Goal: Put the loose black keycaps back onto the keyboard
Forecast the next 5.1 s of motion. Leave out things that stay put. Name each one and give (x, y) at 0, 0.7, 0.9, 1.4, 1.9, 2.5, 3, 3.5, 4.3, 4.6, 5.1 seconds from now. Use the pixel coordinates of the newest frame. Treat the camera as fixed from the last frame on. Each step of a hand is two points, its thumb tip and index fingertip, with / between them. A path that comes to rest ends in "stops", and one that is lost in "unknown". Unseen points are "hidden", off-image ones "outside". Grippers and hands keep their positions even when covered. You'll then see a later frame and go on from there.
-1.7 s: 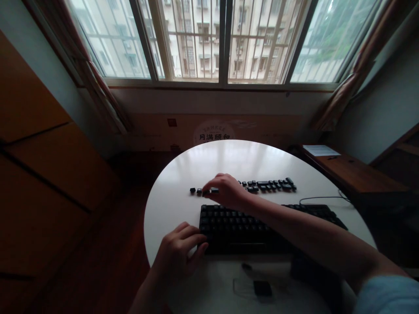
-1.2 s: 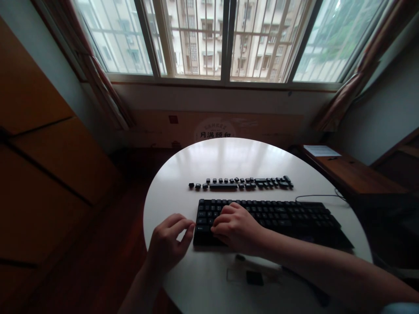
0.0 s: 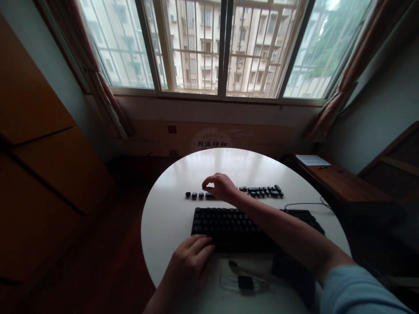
small black keycap: (205, 188) (214, 239) (213, 239) (215, 239) hidden hidden hidden hidden hidden hidden hidden
small black keycap: (211, 190) (211, 190) (211, 190) (211, 190) (211, 190) (209, 189) (222, 232) (220, 234) (218, 230) stops
left hand: (206, 255)/(217, 248) (200, 248)/(209, 247) (200, 249)/(207, 248) (195, 243)/(201, 239) (200, 245)/(209, 242) (199, 247)/(211, 236) (206, 246)/(214, 248) (206, 246)/(216, 241) (204, 244)/(215, 235) stops
right hand: (206, 190)/(203, 189) (215, 241)/(213, 241) (214, 241)/(212, 240) (216, 240)/(217, 244) (222, 221)/(213, 216) (210, 188)/(207, 188) (224, 236)/(222, 231) (223, 238)/(220, 235) (223, 236)/(216, 227) (222, 236)/(215, 225) (225, 234)/(216, 227)

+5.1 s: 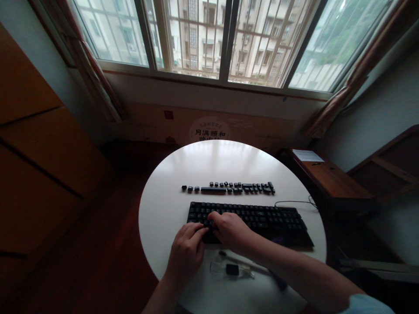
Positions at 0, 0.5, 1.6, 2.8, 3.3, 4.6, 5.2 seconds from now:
small black keycap: (211, 184) (211, 184) (220, 224) hidden hidden hidden hidden
small black keycap: (217, 184) (217, 184) (217, 184) (217, 184) (217, 183) (225, 228) hidden
left hand: (198, 237)/(209, 230) (197, 239)/(213, 230) (197, 238)/(212, 232) (200, 239)/(217, 229) (209, 238)/(220, 228) (206, 234)/(213, 226) (206, 236)/(224, 229)
right hand: (217, 228)/(209, 221) (213, 221)/(204, 209) (222, 230)/(218, 226) (222, 212)/(218, 210) (216, 185)/(216, 181) (226, 232)/(228, 236) (229, 226)/(225, 220)

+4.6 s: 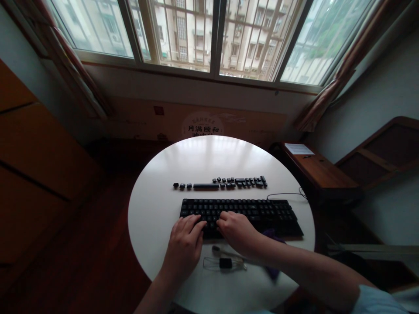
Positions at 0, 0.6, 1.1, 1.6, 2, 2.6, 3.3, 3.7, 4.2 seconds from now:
small black keycap: (214, 181) (214, 181) (214, 180) (229, 202) (224, 223) hidden hidden hidden hidden
small black keycap: (219, 180) (219, 180) (219, 180) (219, 180) (219, 180) (219, 180) (221, 184) (231, 221) (229, 223)
left hand: (198, 232)/(206, 224) (198, 234)/(217, 225) (197, 235)/(216, 226) (198, 233)/(211, 231) (197, 237)/(213, 224) (206, 235)/(223, 224) (210, 233)/(218, 223) (201, 225)/(208, 219) (201, 226)/(208, 219)
right hand: (219, 228)/(221, 232) (222, 223)/(218, 217) (215, 182)/(213, 177) (227, 205)/(224, 203) (225, 228)/(224, 227) (229, 193)/(226, 194) (221, 188)/(218, 186) (232, 227)/(229, 226) (234, 230)/(229, 226)

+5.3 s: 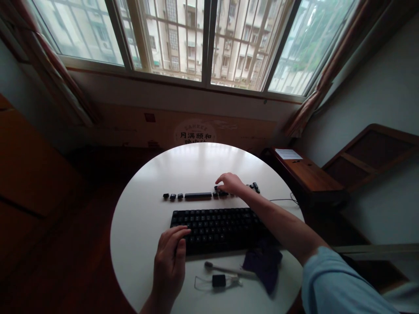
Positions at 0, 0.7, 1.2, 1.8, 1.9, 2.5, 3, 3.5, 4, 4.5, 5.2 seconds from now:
small black keycap: (216, 188) (212, 187) (226, 210) (243, 268) (241, 265) (230, 235) (229, 233) hidden hidden hidden hidden
small black keycap: (222, 188) (222, 188) (222, 188) (222, 188) (222, 188) (222, 188) (222, 188) (222, 188) (224, 187) (235, 233) (233, 234)
left hand: (180, 242)/(188, 233) (180, 241)/(188, 234) (201, 253)/(208, 249) (238, 276)/(243, 272) (236, 273)/(241, 268) (212, 233)/(219, 226) (213, 240)/(228, 235) (219, 241)/(228, 240) (213, 238)/(225, 239) (212, 239)/(224, 238) (215, 239)/(227, 237)
right hand: (218, 188)/(216, 185) (211, 190)/(210, 187) (225, 212)/(220, 210) (241, 281)/(229, 244) (238, 276)/(229, 257) (231, 239)/(228, 237) (231, 239)/(233, 241) (224, 186)/(222, 181) (225, 190)/(223, 188) (237, 237)/(233, 234) (236, 237)/(233, 237)

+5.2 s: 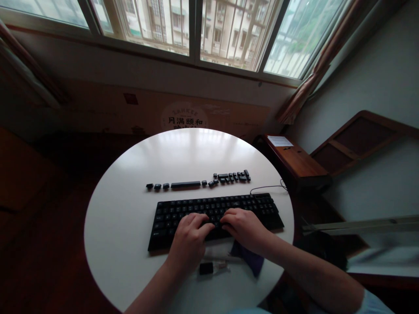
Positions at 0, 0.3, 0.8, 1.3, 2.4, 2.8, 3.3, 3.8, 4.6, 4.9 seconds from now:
small black keycap: (215, 175) (215, 175) (215, 175) (215, 176) (227, 222) hidden hidden hidden hidden hidden
long black keycap: (223, 175) (223, 175) (223, 175) (223, 175) (223, 175) (223, 175) (222, 175) (226, 169) (240, 220) (240, 220)
left hand: (201, 230)/(215, 227) (204, 230)/(217, 226) (208, 234)/(222, 227) (209, 233)/(220, 227) (204, 227)/(212, 221) (204, 227)/(213, 221) (200, 225)/(210, 220) (202, 225)/(211, 221) (212, 231)/(221, 227) (218, 231)/(231, 222)
right hand: (224, 227)/(221, 226) (223, 226)/(224, 229) (227, 190)/(222, 189) (216, 177)/(214, 175) (228, 226)/(226, 230) (233, 207)/(226, 202) (227, 175)/(224, 175) (229, 172)/(224, 170) (243, 223)/(236, 224) (244, 226)/(236, 223)

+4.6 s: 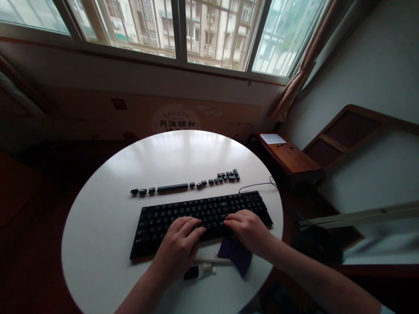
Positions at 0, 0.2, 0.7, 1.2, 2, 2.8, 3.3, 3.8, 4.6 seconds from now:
small black keycap: (219, 175) (219, 175) (219, 175) (219, 175) (219, 175) (237, 198) (244, 214) (241, 218) (240, 215)
purple cloth: (236, 254) (236, 254) (238, 250) (245, 249) (244, 251) (235, 258) stops
left hand: (197, 235)/(206, 231) (203, 234)/(217, 225) (209, 230)/(225, 224) (244, 272)/(254, 253) (250, 274)/(250, 266) (191, 245)/(200, 246) (155, 243)/(159, 242) (156, 240)/(160, 238) (157, 238)/(160, 234)
right hand: (229, 225)/(223, 226) (230, 228)/(223, 225) (251, 249)/(245, 243) (254, 253)/(250, 258) (221, 172)/(217, 171) (239, 201)/(237, 202) (247, 217)/(245, 218) (244, 221)/(242, 220) (245, 219)/(242, 217)

